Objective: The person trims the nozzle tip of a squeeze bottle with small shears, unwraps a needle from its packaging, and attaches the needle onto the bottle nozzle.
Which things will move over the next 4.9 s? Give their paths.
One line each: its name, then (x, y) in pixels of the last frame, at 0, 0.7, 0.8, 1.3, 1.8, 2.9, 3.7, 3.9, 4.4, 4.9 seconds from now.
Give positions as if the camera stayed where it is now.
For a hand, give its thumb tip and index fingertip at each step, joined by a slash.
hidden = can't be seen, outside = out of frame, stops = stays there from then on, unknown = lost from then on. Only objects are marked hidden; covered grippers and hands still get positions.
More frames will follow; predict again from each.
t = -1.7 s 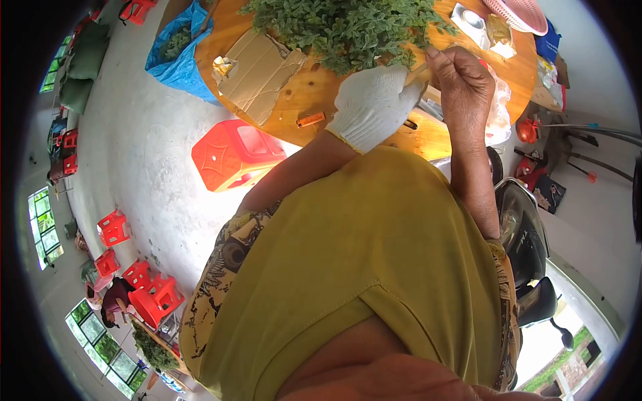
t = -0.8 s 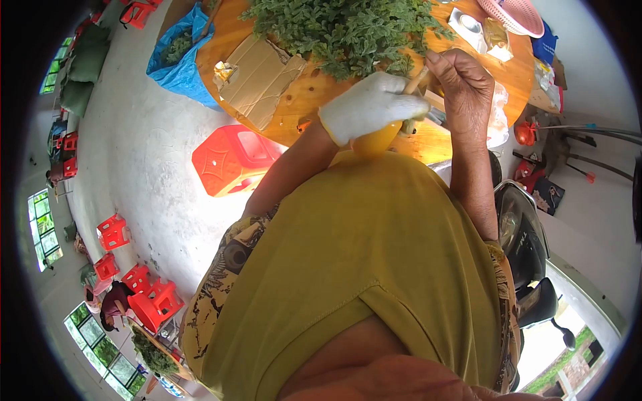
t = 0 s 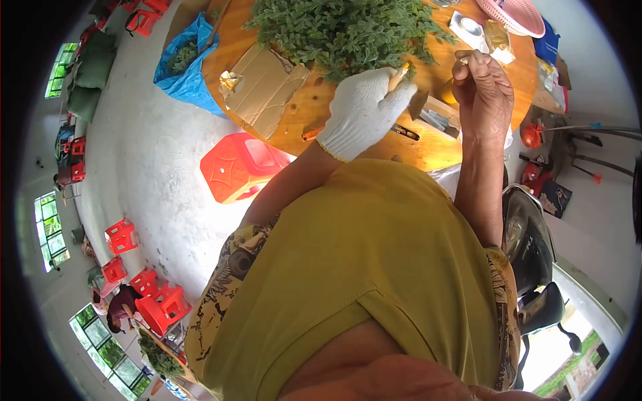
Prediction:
small yellow squeeze bottle: (395, 80) (389, 93) (388, 95) (386, 96) (385, 98) (367, 122) (364, 105) (370, 109) hidden hidden
small yellowish nozzle tip: (462, 60) (451, 83) (450, 83) (453, 86) (450, 86) (428, 139) (438, 144) (438, 141) (419, 136) (436, 132)
left hand: (407, 90)/(395, 94) (407, 100)/(402, 100) (404, 101)/(400, 100) (403, 103)/(400, 104) (398, 107)/(393, 106) (379, 105)/(381, 103) (373, 115)/(362, 84) (351, 109)/(344, 86) (418, 146)/(417, 139) (421, 132)/(430, 117)
right hand: (475, 53)/(463, 56) (465, 78)/(446, 84) (464, 77)/(445, 85) (457, 79)/(449, 92) (454, 80)/(448, 94) (435, 127)/(432, 132) (449, 136)/(442, 128) (448, 135)/(438, 119) (417, 137)/(417, 111) (447, 136)/(446, 129)

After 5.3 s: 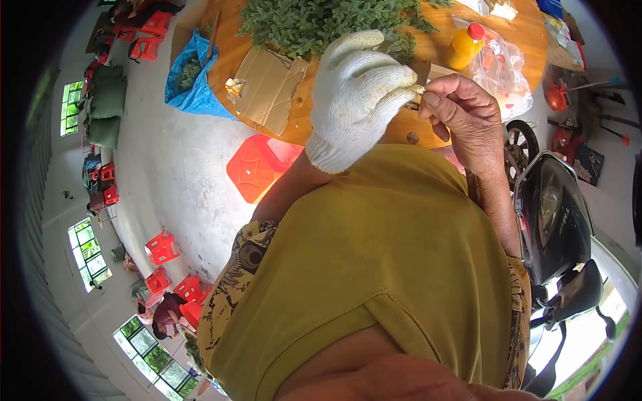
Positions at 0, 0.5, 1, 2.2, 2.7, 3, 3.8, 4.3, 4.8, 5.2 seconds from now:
small yellowish nozzle tip: (418, 90) (417, 90) (426, 92) (438, 95) (435, 94) (436, 97) (437, 97) (436, 104) (448, 110) (455, 110)
left hand: (404, 92)/(405, 74) (401, 92)/(407, 77) (411, 98)/(415, 82) (425, 98)/(432, 81) (419, 99)/(424, 84) (423, 98)/(426, 86) (417, 95)/(422, 84) (418, 105)/(422, 93) (431, 108)/(440, 93) (439, 108)/(451, 92)
right hand: (429, 94)/(425, 91) (426, 96)/(425, 91) (432, 95)/(436, 97) (451, 105)/(450, 99) (447, 100)/(446, 94) (450, 98)/(449, 94) (454, 101)/(448, 94) (447, 106)/(448, 104) (459, 110)/(462, 110) (469, 113)/(471, 111)

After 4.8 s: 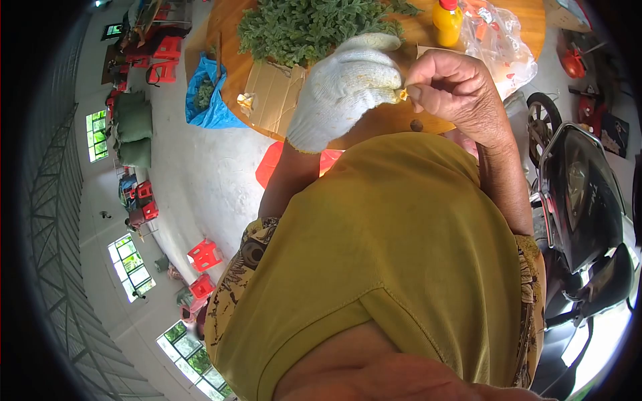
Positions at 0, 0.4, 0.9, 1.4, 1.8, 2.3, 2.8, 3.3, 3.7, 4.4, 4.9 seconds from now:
small yellowish nozzle tip: (401, 95) (408, 94) (403, 74) (398, 72) (405, 79) (405, 70) (402, 58) (397, 49) (405, 53) (409, 55) (327, 98)
left hand: (387, 97)/(392, 79) (395, 95)/(401, 76) (395, 81)/(396, 55) (388, 81)/(388, 63) (394, 86)/(396, 65) (403, 81)/(399, 57) (397, 67)/(396, 49) (390, 57)/(398, 45) (392, 56)/(403, 42) (400, 60)/(406, 40) (333, 108)/(326, 90)
right hand: (410, 92)/(411, 92) (423, 92)/(421, 90) (412, 73)/(414, 72) (406, 75)/(403, 71) (413, 80)/(415, 80) (414, 75)/(418, 72) (417, 63)/(418, 60) (422, 64)/(431, 63) (404, 81)/(421, 81) (410, 84)/(414, 81) (399, 89)/(400, 89)

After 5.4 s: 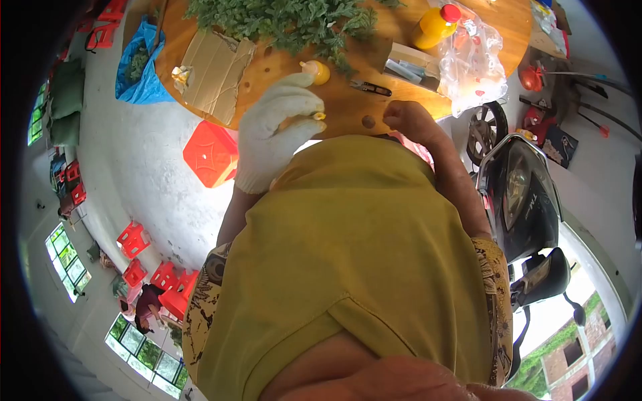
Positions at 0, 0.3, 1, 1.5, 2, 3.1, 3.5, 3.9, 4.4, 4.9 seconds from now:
small yellowish nozzle tip: (319, 116) (313, 120) (326, 109) (346, 97) (345, 89) (346, 81) (372, 78) (359, 42) (388, 48) (417, 71)
strip of packaged needles: (406, 70) (406, 70) (406, 70) (406, 70) (394, 68) (416, 63) (413, 70) (482, 93) (472, 106) (473, 118)
left hand: (313, 127)/(320, 109) (307, 129)/(307, 121) (321, 116)/(322, 113) (344, 100)/(338, 98) (342, 95)/(340, 91) (342, 88)/(343, 87) (364, 85)/(370, 79) (354, 47)/(363, 49) (384, 52)/(386, 53) (413, 76)/(409, 68)
right hand: (387, 120)/(388, 118) (401, 133)/(405, 135) (410, 119)/(412, 121) (423, 76)/(426, 74) (407, 69)/(400, 60) (424, 77)/(425, 73) (430, 86)/(433, 85) (487, 112)/(491, 115) (480, 125)/(483, 125) (486, 137)/(489, 138)

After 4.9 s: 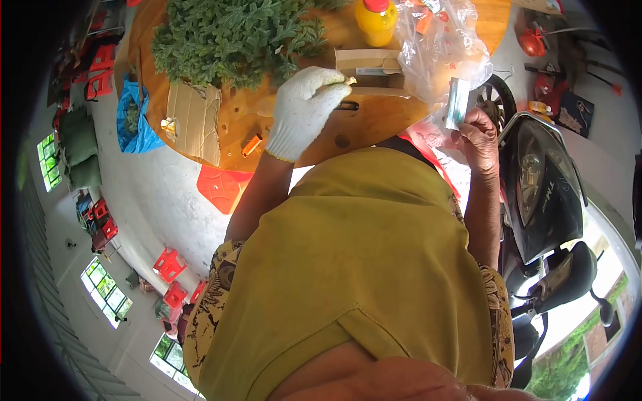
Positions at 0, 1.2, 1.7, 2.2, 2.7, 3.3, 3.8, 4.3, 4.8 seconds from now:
strip of packaged needles: (456, 103) (462, 113) (398, 105) (313, 113) (315, 117) (329, 110) (335, 110) (347, 107) (348, 105)
left hand: (346, 89)/(343, 81) (363, 80)/(357, 73) (367, 103)/(378, 72) (296, 106)/(305, 88) (298, 117)/(306, 89) (303, 108)/(310, 91) (287, 100)/(306, 71) (333, 113)/(349, 89) (337, 118)/(352, 84)
right hand: (461, 126)/(464, 126) (464, 136)/(468, 135) (414, 132)/(421, 130) (329, 143)/(340, 117) (333, 128)/(329, 111) (352, 115)/(342, 108) (357, 118)/(363, 109) (372, 114)/(365, 109) (363, 114)/(363, 96)

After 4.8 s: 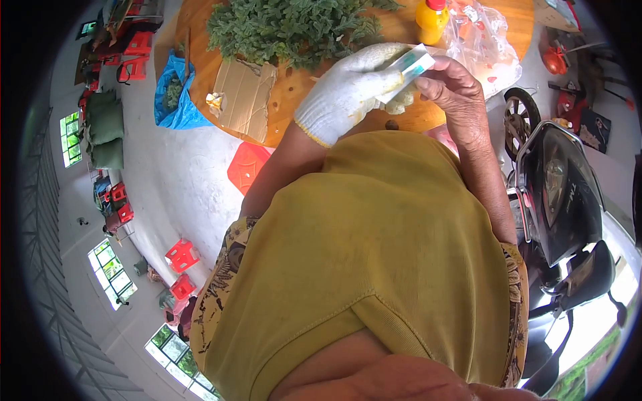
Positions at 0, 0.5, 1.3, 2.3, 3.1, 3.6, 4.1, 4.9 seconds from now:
strip of packaged needles: (406, 71) (402, 88) (399, 100) (451, 82) (429, 73) (429, 73) (429, 73) hidden
single white needle packet: hidden hidden (415, 102) (502, 123) (443, 82) (440, 87) (427, 91) (417, 101)
left hand: (400, 74)/(410, 55) (406, 78)/(406, 58) (405, 77)/(408, 72) (450, 82)/(454, 70) (420, 91)/(422, 80) (406, 86)/(410, 78) (398, 72)/(404, 70) (435, 93)/(429, 95)
right hand: (420, 79)/(420, 64) (411, 88)/(410, 73) (423, 73)/(421, 79) (521, 115)/(517, 117) (473, 74)/(468, 73) (481, 88)/(466, 84) (462, 85)/(457, 82) (445, 81)/(440, 85)

